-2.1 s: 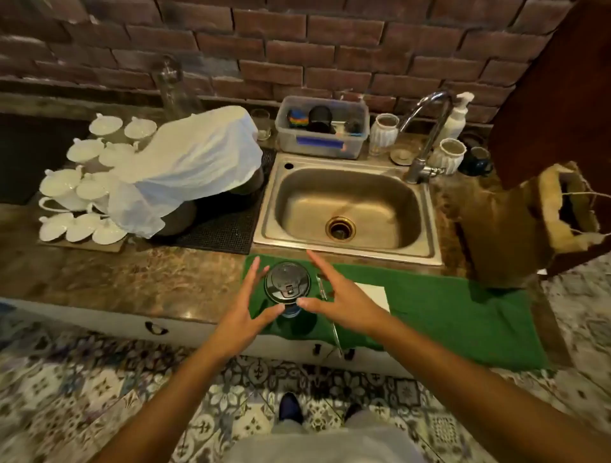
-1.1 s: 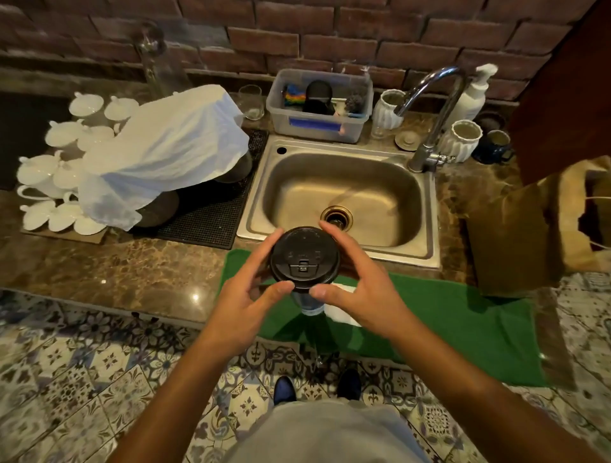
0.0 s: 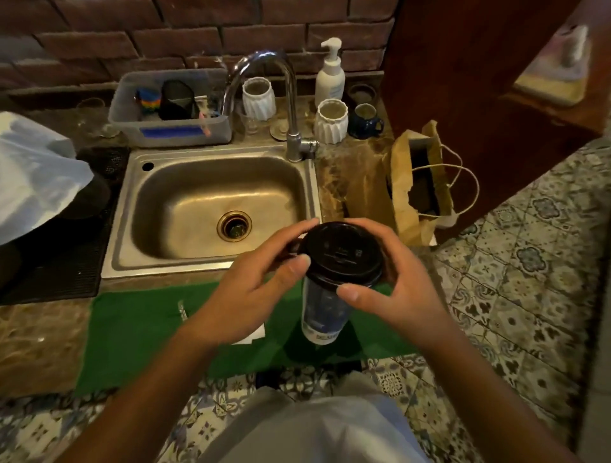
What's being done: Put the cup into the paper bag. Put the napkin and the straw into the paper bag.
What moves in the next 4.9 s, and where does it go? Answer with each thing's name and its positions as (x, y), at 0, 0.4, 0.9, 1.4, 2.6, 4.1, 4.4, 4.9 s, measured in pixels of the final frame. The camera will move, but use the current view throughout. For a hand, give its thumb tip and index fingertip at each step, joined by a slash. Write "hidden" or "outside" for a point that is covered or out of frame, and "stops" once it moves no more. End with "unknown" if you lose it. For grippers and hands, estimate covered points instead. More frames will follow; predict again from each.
blue cup with black lid: (334, 281) (509, 208) (529, 159) (516, 116) (399, 203) (416, 194) stops
brown paper bag with handles: (406, 189) (406, 189) (378, 213) (379, 228) (392, 223) (385, 214) stops
left hand: (307, 255)/(317, 218) (388, 183)/(367, 151) (386, 201)/(369, 159) (374, 220)/(378, 183) (363, 204)/(365, 179) (326, 206)/(322, 191) (230, 257)/(225, 235) (187, 335)/(167, 322)
right hand: (339, 289)/(347, 223) (549, 198)/(493, 152) (569, 132)/(512, 118) (564, 90)/(521, 83) (408, 222)/(377, 181) (389, 151)/(379, 132) (294, 217)/(279, 194) (229, 305)/(223, 278)

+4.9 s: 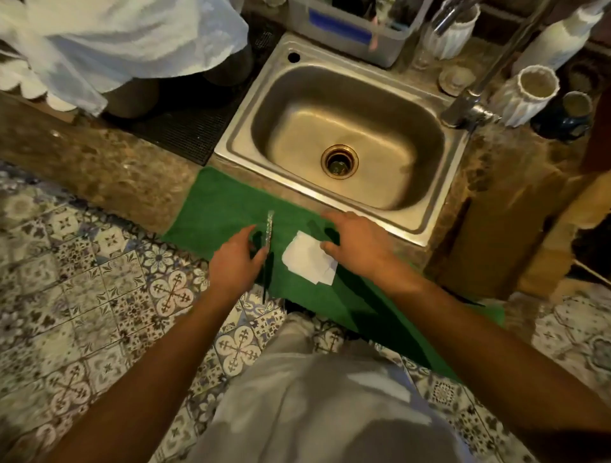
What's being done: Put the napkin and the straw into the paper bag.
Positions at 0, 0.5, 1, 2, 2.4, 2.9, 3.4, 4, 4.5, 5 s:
brown paper bag with handles: (535, 243) (535, 243) (535, 243) (535, 243) (521, 243) (520, 246) (530, 244) (534, 244) (524, 250) (543, 245)
white paper napkin: (309, 258) (305, 255) (332, 245) outside outside outside (577, 269) hidden hidden hidden
plastic-wrapped straw: (267, 253) (265, 238) (286, 225) (561, 207) (552, 184) (537, 185) (541, 187) (550, 179) (580, 187) outside
left hand: (268, 246)/(255, 224) (265, 249)/(259, 248) (283, 232)/(281, 229) outside/(573, 184) (553, 224)/(543, 207) (530, 223)/(535, 225) (532, 223)/(543, 217) (538, 222)/(549, 202) (539, 230)/(558, 210) (551, 233)/(582, 180)
right hand: (321, 243)/(325, 214) (318, 251)/(325, 248) (349, 234)/(342, 227) outside outside outside (575, 254)/(561, 247) (585, 258)/(574, 245) (591, 172)/(577, 170) outside

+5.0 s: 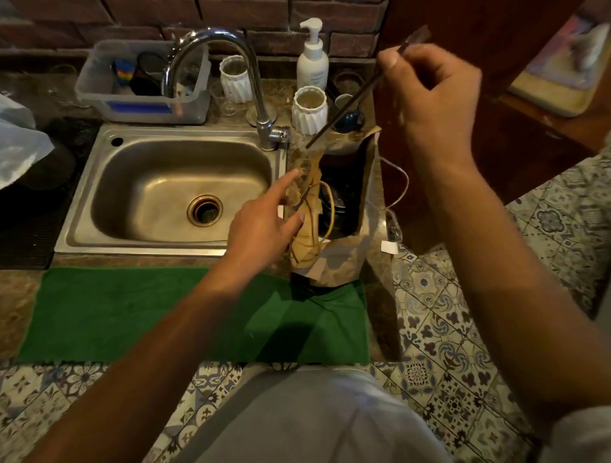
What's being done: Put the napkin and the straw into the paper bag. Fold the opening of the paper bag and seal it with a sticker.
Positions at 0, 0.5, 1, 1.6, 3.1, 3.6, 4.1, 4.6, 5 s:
brown paper bag with handles: (336, 218) (331, 218) (333, 214) (334, 211) (333, 209) (331, 211) (319, 224) (291, 273) (292, 268)
plastic-wrapped straw: (363, 93) (353, 183) hidden hidden hidden hidden hidden hidden hidden
left hand: (302, 210)/(297, 165) (288, 206)/(294, 171) (289, 199)/(295, 167) (295, 190)/(290, 176) (354, 206)/(339, 206) (331, 240)/(319, 211) (297, 211)/(303, 196) (247, 255)/(263, 242) (258, 265)/(247, 220)
right hand: (388, 54)/(382, 61) (361, 146)/(359, 142) (343, 185)/(340, 177) (355, 192)/(360, 194) (358, 231)/(344, 211) (352, 234)/(342, 210) (389, 194)/(381, 186) (333, 240)/(330, 230) (338, 233)/(331, 230)

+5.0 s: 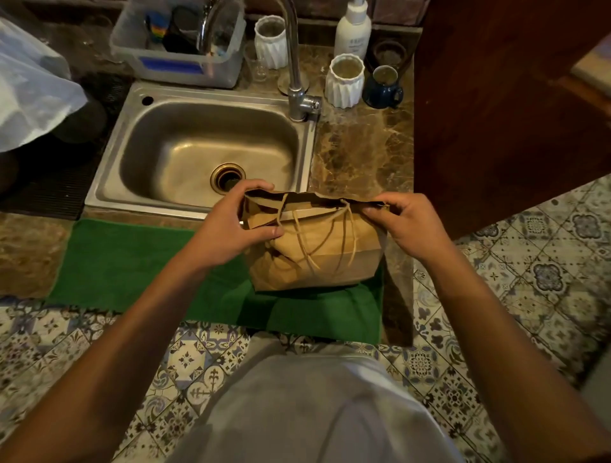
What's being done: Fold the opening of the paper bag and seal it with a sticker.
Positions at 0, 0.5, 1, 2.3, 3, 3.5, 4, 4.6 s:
brown paper bag with handles: (313, 242) (313, 243) (313, 247) (315, 248) (320, 244) (323, 247) (321, 246) (312, 225)
small white sticker: (417, 232) (417, 232) (417, 232) (417, 232) (417, 232) (411, 232) (413, 230) (363, 181)
left hand: (281, 233)/(274, 187) (272, 208)/(272, 210) (239, 187)/(266, 175) (295, 226)/(281, 235) (297, 212)/(301, 215) (300, 215)/(300, 220) (296, 217)/(299, 217) (286, 203)/(289, 198)
right hand: (365, 210)/(359, 206) (356, 221)/(347, 197) (363, 223)/(348, 200) (339, 211)/(341, 203) (397, 185)/(402, 177) (415, 228)/(421, 238) (419, 226)/(418, 233) (366, 192)/(369, 188)

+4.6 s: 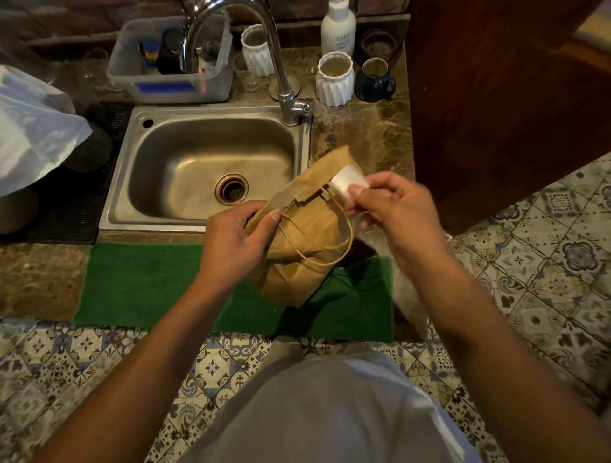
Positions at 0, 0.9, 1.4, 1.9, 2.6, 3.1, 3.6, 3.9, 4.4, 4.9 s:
brown paper bag with handles: (305, 229) (307, 249) (308, 251) (309, 250) (315, 250) (315, 254) stops
small white sticker: (348, 181) (301, 230) (296, 237) (298, 236) (308, 229) (310, 232) (309, 239) (308, 240) (309, 235) (312, 239)
left hand: (277, 210)/(280, 205) (281, 237)/(281, 229) (284, 244)/(287, 237) (290, 232)/(292, 231) (305, 220)/(304, 219) (310, 225)/(309, 222) (305, 229)/(303, 225) (302, 228)/(301, 225) (305, 225)/(304, 222) (305, 237)/(304, 228)
right hand: (355, 192)/(357, 186) (305, 228)/(310, 235) (294, 228)/(306, 248) (302, 229)/(312, 251) (304, 233)/(313, 219) (299, 239)/(312, 219) (312, 236)/(321, 231) (305, 227)/(313, 228) (306, 231)/(316, 225) (302, 240)/(323, 231)

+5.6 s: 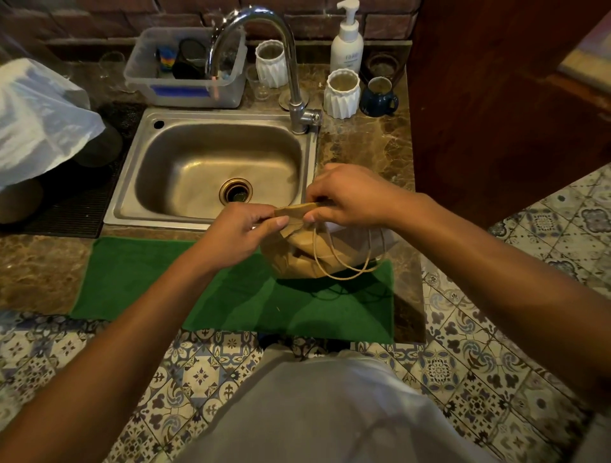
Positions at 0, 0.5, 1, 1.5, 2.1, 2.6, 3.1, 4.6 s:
small white sticker: (329, 225) (326, 221) (327, 222) (329, 220) (321, 217) (322, 219) (322, 214) (316, 222)
left hand: (288, 221)/(289, 232) (289, 216)/(295, 223) (290, 219)/(299, 222) (304, 224)/(308, 212) (320, 214)/(310, 213) (323, 208)/(313, 213) (322, 206)/(310, 212) (313, 215)/(306, 219)
right hand: (303, 218)/(310, 213) (326, 208)/(330, 206) (332, 231)/(337, 213) (324, 227)/(328, 213) (324, 223)/(329, 208) (321, 212)/(329, 210) (320, 216)/(327, 207) (336, 210)/(339, 205)

